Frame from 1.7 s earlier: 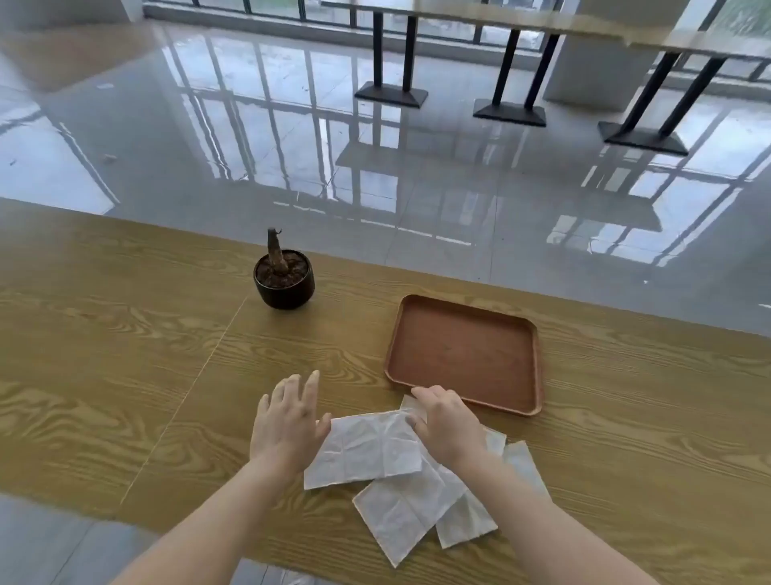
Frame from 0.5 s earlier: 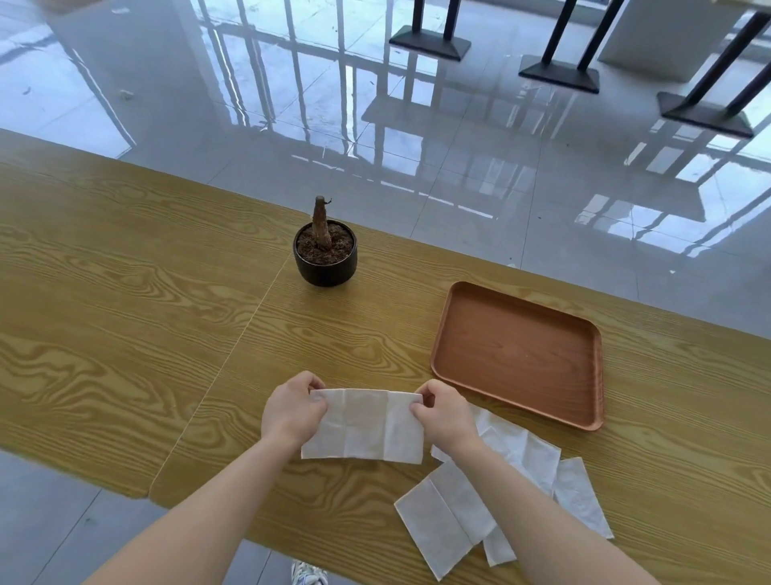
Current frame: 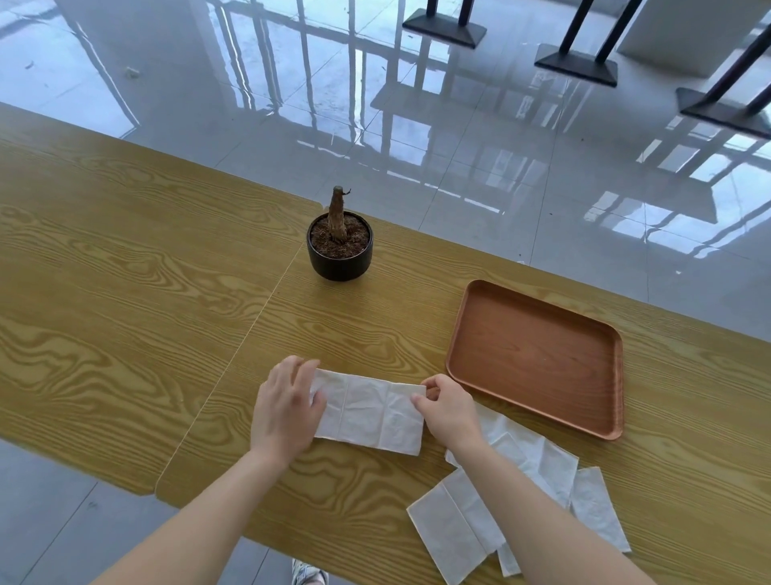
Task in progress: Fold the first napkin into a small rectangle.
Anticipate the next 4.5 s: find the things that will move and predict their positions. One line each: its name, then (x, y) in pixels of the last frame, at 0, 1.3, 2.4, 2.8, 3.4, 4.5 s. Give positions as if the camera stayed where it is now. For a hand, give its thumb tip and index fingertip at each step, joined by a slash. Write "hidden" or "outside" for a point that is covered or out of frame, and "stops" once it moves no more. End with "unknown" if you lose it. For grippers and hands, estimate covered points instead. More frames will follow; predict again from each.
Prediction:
white paper napkin: (365, 411) (344, 408) (345, 406) (347, 407) (344, 413) (355, 427)
left hand: (318, 394)/(312, 366) (317, 420)/(307, 380) (317, 400)/(300, 371) (320, 378)/(308, 358) (321, 383)/(320, 380) (336, 440)/(333, 408)
right hand: (413, 393)/(421, 386) (380, 435)/(369, 413) (381, 386)/(382, 377) (368, 363)/(373, 363) (368, 382)/(370, 383) (381, 421)/(369, 401)

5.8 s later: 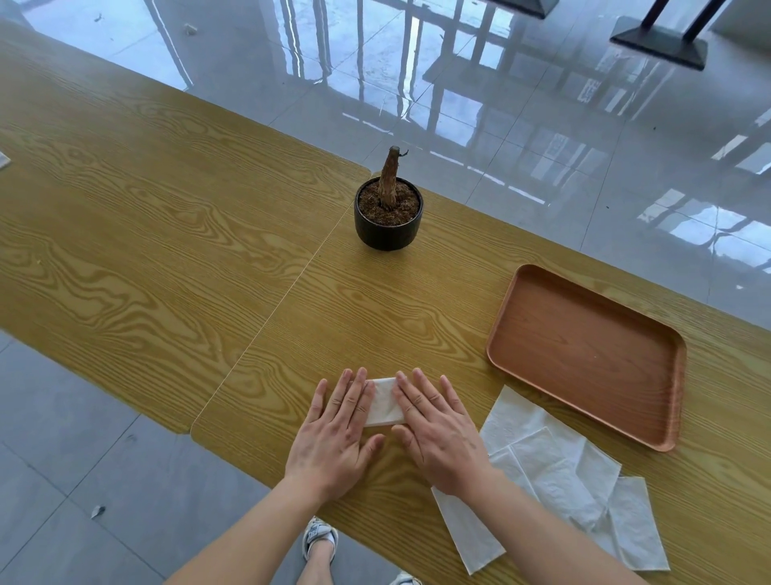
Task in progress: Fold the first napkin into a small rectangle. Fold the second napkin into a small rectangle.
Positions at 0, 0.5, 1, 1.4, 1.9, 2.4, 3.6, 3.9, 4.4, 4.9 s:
white paper napkin: (383, 402) (383, 401) (383, 400) (381, 401) (386, 411) (402, 396) (415, 356) stops
white paper napkin: (512, 489) (512, 489) (512, 489) (512, 489) (512, 489) (512, 489) (512, 489) (512, 489) (512, 489) (530, 514)
left hand: (381, 432)/(364, 382) (382, 431)/(365, 377) (375, 420)/(363, 381) (366, 405)/(357, 390) (365, 405)/(358, 407) (386, 401)/(380, 389) (406, 407)/(406, 373) (403, 417)/(406, 383) (466, 508)/(437, 473) (453, 496)/(456, 489)
right hand: (396, 425)/(399, 383) (398, 420)/(398, 378) (399, 416)/(400, 376) (412, 408)/(415, 405) (415, 396)/(417, 400) (432, 380)/(431, 378) (437, 329)/(440, 330) (486, 378)/(487, 376) (560, 480)/(573, 460) (558, 489)/(569, 489)

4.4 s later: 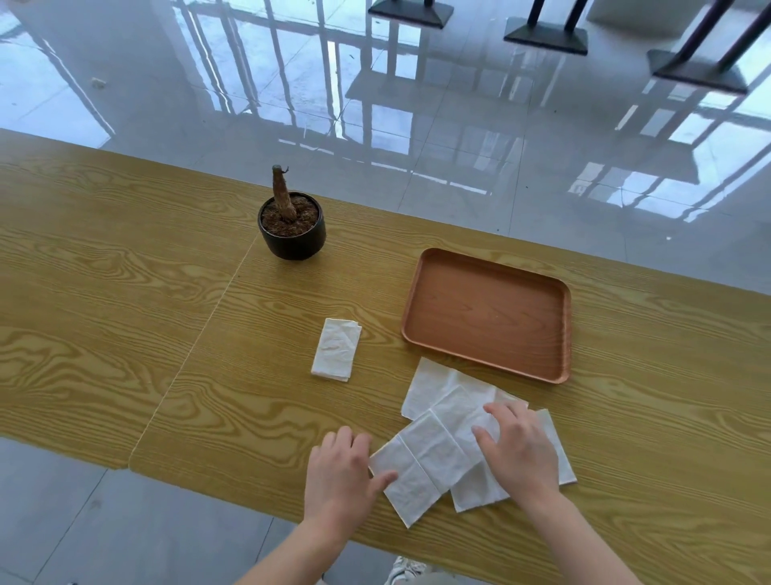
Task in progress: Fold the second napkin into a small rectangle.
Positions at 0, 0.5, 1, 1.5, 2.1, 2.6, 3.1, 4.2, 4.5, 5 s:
white paper napkin: (431, 456) (438, 457) (425, 456) (332, 434) (314, 434) (308, 436) (317, 432) (323, 436) stops
left hand: (396, 471)/(370, 448) (384, 464)/(385, 456) (370, 461)/(373, 462) (288, 415)/(292, 409) (288, 448)/(280, 422) (286, 438)/(283, 414) (313, 454)/(288, 426) (309, 419)/(292, 390) stops
right hand: (475, 427)/(486, 408) (473, 435)/(481, 433) (465, 440)/(469, 442) (380, 444)/(382, 446) (357, 430)/(362, 446) (357, 438)/(339, 423) (349, 456)/(348, 453) (350, 384)/(355, 382) (352, 385)/(353, 389) (354, 390)/(349, 389)

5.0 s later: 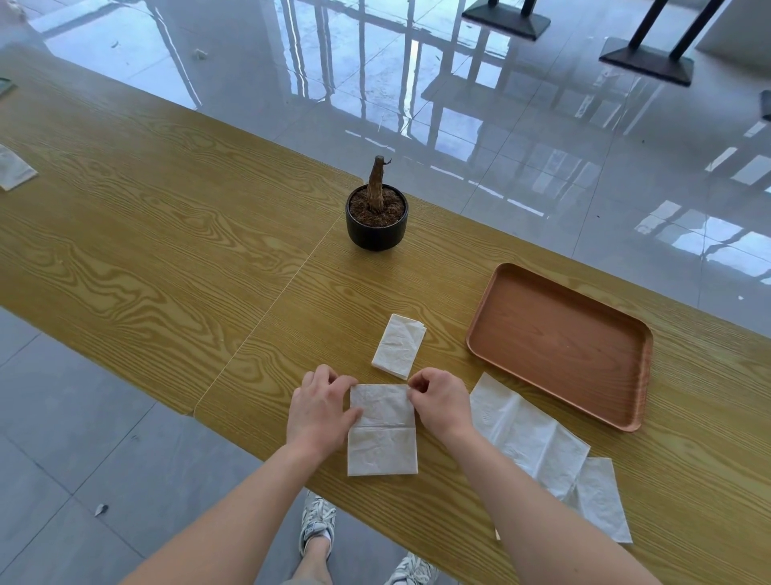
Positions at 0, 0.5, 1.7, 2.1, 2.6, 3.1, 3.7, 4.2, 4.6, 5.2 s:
white paper napkin: (382, 429) (383, 430) (385, 453) (387, 454) (385, 455) (383, 456) (388, 456) (393, 436) (408, 400) (404, 339)
left hand: (362, 405)/(355, 377) (361, 394)/(358, 393) (352, 469)/(364, 447) (385, 502)/(374, 441) (374, 488)/(374, 436) (374, 496)/(367, 440) (378, 466)/(373, 423) (386, 432)/(384, 437) (395, 409)/(395, 404) (386, 349)/(385, 346)
right hand: (412, 390)/(407, 388) (415, 401)/(413, 401) (415, 463)/(407, 443) (393, 488)/(398, 440) (402, 467)/(396, 432) (406, 467)/(401, 430) (406, 444)/(404, 438) (414, 416)/(419, 399) (418, 405)/(415, 407) (413, 343)/(412, 346)

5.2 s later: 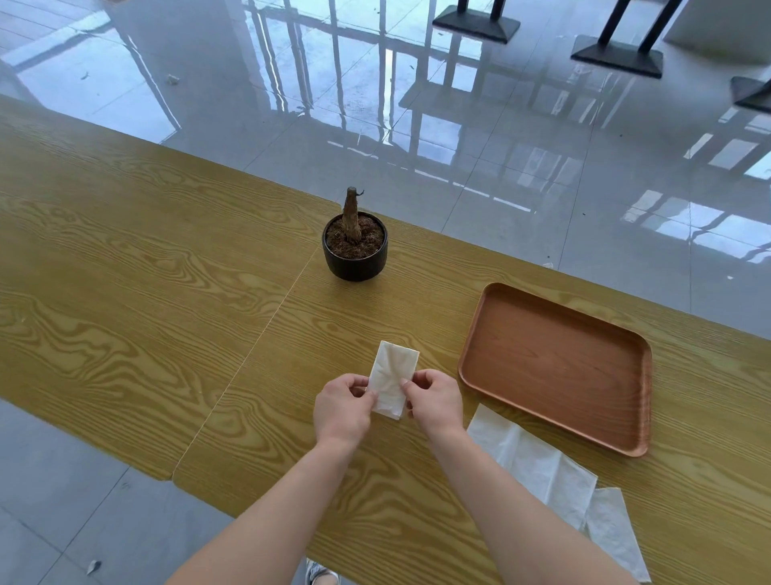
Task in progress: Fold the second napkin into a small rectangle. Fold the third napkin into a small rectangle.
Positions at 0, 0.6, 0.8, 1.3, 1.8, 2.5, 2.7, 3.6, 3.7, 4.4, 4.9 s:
white paper napkin: (530, 464) (530, 464) (530, 464) (530, 464) (530, 464) (530, 464) (524, 469) (470, 489) (453, 499) (438, 500) (438, 498)
left hand: (375, 390)/(374, 386) (375, 389)/(371, 384) (373, 389)/(367, 382) (374, 385)/(366, 370) (370, 390)/(361, 369) (470, 479)/(481, 451) (463, 470)/(465, 473) (435, 443)/(439, 445) (425, 444)/(425, 444) (398, 443)/(387, 448) (378, 500)/(380, 479)
right hand: (403, 380)/(403, 383) (401, 381)/(406, 379) (404, 382)/(412, 376) (406, 381)/(406, 373) (426, 393)/(427, 384) (562, 529)/(566, 513) (563, 552)/(567, 535) (544, 474)/(534, 481) (531, 463)/(514, 476) (495, 505)/(507, 481) (499, 503)/(508, 478)

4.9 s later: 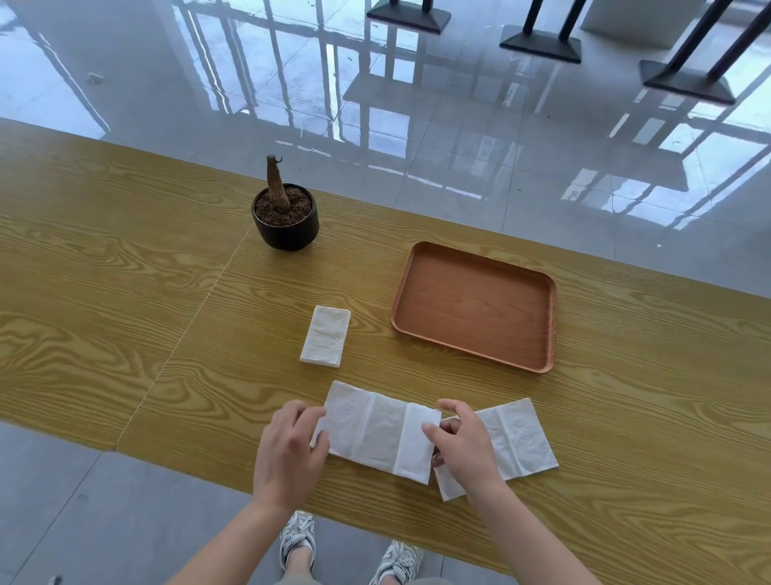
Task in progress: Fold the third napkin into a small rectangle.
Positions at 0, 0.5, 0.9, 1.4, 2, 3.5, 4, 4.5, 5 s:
white paper napkin: (378, 432) (361, 426) (383, 408) (385, 409) (385, 409) (382, 426) stops
left hand: (321, 438)/(322, 420) (324, 460)/(326, 438) (355, 447)/(345, 427) (360, 455)/(356, 431) (373, 383)/(359, 368) (341, 451)/(344, 452) (369, 452)/(368, 411) (350, 441)/(348, 420) (354, 447)/(348, 424)
right hand: (428, 424)/(437, 404) (412, 432)/(398, 421) (401, 451)/(401, 444) (416, 448)/(404, 427) (410, 374)/(414, 375) (420, 443)/(410, 445) (414, 446)/(393, 416) (414, 430)/(410, 407) (412, 418)/(413, 426)

